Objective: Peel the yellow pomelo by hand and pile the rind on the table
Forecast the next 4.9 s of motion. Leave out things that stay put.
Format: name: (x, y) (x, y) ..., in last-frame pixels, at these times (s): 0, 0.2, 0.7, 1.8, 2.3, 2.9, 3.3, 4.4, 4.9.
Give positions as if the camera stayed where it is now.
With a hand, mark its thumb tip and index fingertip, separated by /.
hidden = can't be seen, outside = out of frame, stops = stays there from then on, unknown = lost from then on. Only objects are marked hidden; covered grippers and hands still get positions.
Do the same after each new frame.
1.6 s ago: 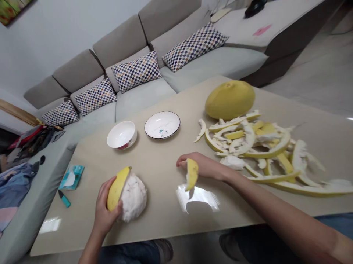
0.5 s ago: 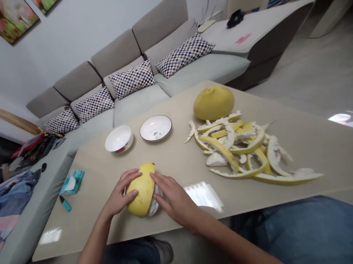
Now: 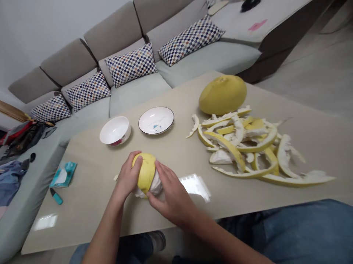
partly peeled pomelo: (147, 176) (148, 176) (147, 177) (146, 179) (154, 180) (155, 183) (155, 184) (152, 184) (157, 185)
short curved rind strip: hidden hidden hidden hidden (166, 174) (167, 179) (168, 177) (165, 183) (168, 178)
left hand: (140, 155)/(141, 153) (140, 157)/(141, 154) (140, 160)/(140, 155) (140, 167)/(139, 157) (152, 176)/(151, 162) (151, 183)/(151, 166) (152, 185)/(151, 168) (156, 189)/(142, 165) (162, 196)/(150, 168)
right hand: (152, 191)/(154, 162) (153, 191)/(155, 162) (157, 189)/(153, 163) (160, 182)/(150, 169) (167, 175)/(161, 166) (169, 180)/(161, 167) (166, 174)/(160, 167) (167, 181)/(159, 175) (169, 177)/(161, 170)

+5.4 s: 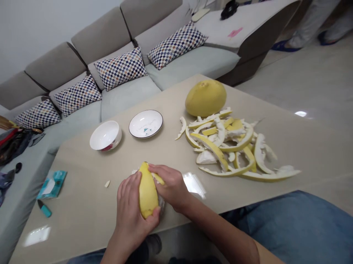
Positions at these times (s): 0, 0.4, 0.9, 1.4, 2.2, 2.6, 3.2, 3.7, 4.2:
partly peeled pomelo: (148, 191) (144, 193) (144, 197) (146, 192) (138, 177) (139, 178) (137, 179) (139, 178) (141, 179)
short curved rind strip: (158, 177) (155, 169) (178, 138) (213, 139) stops
left hand: (153, 203)/(141, 176) (145, 203)/(135, 175) (147, 207)/(135, 178) (139, 183)/(142, 169) (131, 153)/(139, 153) (133, 154)/(139, 155) (132, 156)/(137, 155) (136, 162)/(137, 156) (134, 161)/(137, 156)
right hand: (156, 176)/(147, 170) (150, 169)/(147, 165) (170, 138)/(169, 136) (182, 167)/(175, 155) (149, 186)/(147, 171) (148, 185)/(146, 172) (150, 183)/(143, 173) (152, 174)/(142, 168) (152, 186)/(141, 167)

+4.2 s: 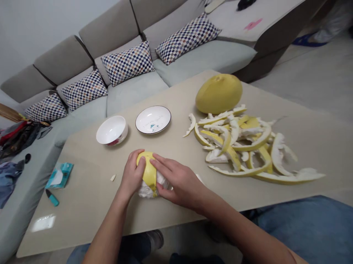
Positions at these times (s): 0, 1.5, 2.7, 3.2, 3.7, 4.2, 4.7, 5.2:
partly peeled pomelo: (149, 175) (155, 179) (158, 183) (158, 184) (162, 192) (162, 192) (159, 187) (155, 188)
thin curved rind strip: hidden hidden (168, 178) (173, 188) (177, 195) (177, 185) (170, 169) (215, 126)
left hand: (141, 156)/(145, 151) (148, 167)/(151, 154) (153, 180)/(151, 160) (161, 197)/(154, 168) (163, 207)/(159, 177) (161, 208)/(156, 177) (158, 202)/(148, 172) (154, 199)/(141, 172)
right hand: (160, 181)/(150, 161) (163, 174)/(156, 161) (170, 175)/(159, 165) (168, 180)/(160, 169) (170, 180)/(161, 167) (165, 173)/(159, 164) (163, 156)/(159, 159) (224, 121)/(208, 113)

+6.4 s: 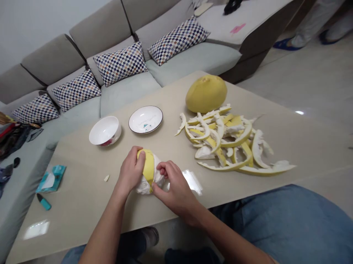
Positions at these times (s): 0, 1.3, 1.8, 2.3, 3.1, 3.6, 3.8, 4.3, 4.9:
small rind scrap: hidden hidden hidden hidden hidden (162, 151) (191, 131) (180, 138) (180, 138)
right hand: (157, 182)/(157, 172) (156, 184)/(150, 180) (157, 182)/(158, 175) (158, 179)/(155, 177) (158, 175)/(161, 175) (166, 150)/(163, 155) (193, 131)/(190, 134) (156, 172)/(149, 157) (155, 172)/(148, 159)

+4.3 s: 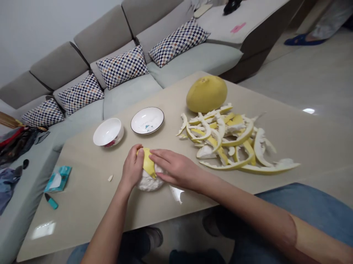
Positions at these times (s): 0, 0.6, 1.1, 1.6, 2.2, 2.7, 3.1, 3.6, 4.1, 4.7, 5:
partly peeled pomelo: (149, 170) (149, 170) (148, 170) (150, 169) (150, 172) (153, 175) (155, 176) (155, 177) (155, 178) (161, 179) (160, 184)
long curved rind strip: hidden hidden hidden hidden hidden hidden hidden hidden (162, 185) (165, 176) (176, 188)
left hand: (141, 149)/(144, 147) (141, 151)/(144, 149) (140, 152)/(144, 149) (142, 152)/(145, 149) (143, 156)/(146, 150) (149, 169)/(149, 155) (153, 173)/(153, 159) (153, 177)/(151, 160) (155, 178)/(147, 156) (160, 179)/(153, 156) (162, 190)/(154, 163)
right hand: (157, 171)/(150, 157) (157, 172)/(149, 158) (158, 169)/(149, 158) (156, 164)/(150, 160) (159, 171)/(150, 157) (161, 170)/(152, 161) (163, 175)/(154, 163) (160, 168)/(155, 164) (163, 178)/(156, 161) (165, 167)/(157, 164) (169, 176)/(161, 165)

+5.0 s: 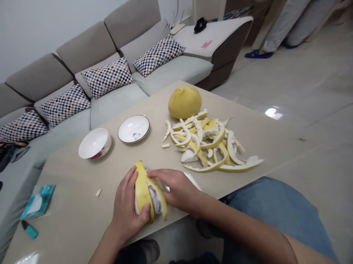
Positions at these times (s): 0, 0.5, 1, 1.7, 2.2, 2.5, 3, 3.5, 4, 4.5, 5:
partly peeled pomelo: (146, 194) (147, 196) (148, 200) (151, 204) (145, 202) (150, 201) (149, 204) (145, 202) (145, 201) (143, 199) (143, 198)
long curved rind strip: (161, 196) (158, 201) (167, 199) (154, 164) (159, 209) (147, 188) (164, 149) (198, 126) stops
left hand: (148, 200)/(139, 173) (150, 203)/(141, 177) (153, 210)/(141, 183) (157, 219)/(146, 190) (154, 220)/(142, 190) (155, 216)/(145, 186) (153, 223)/(141, 194) (147, 219)/(134, 189) (145, 220)/(132, 190) (143, 219)/(132, 188) (138, 217)/(132, 184)
right hand: (153, 185)/(146, 174) (154, 187)/(144, 177) (150, 183)/(145, 174) (151, 168)/(147, 171) (147, 181)/(145, 175) (147, 175)/(149, 178) (166, 142)/(167, 147) (200, 120)/(191, 113) (141, 173)/(137, 170) (139, 164)/(144, 173) (144, 163)/(144, 170)

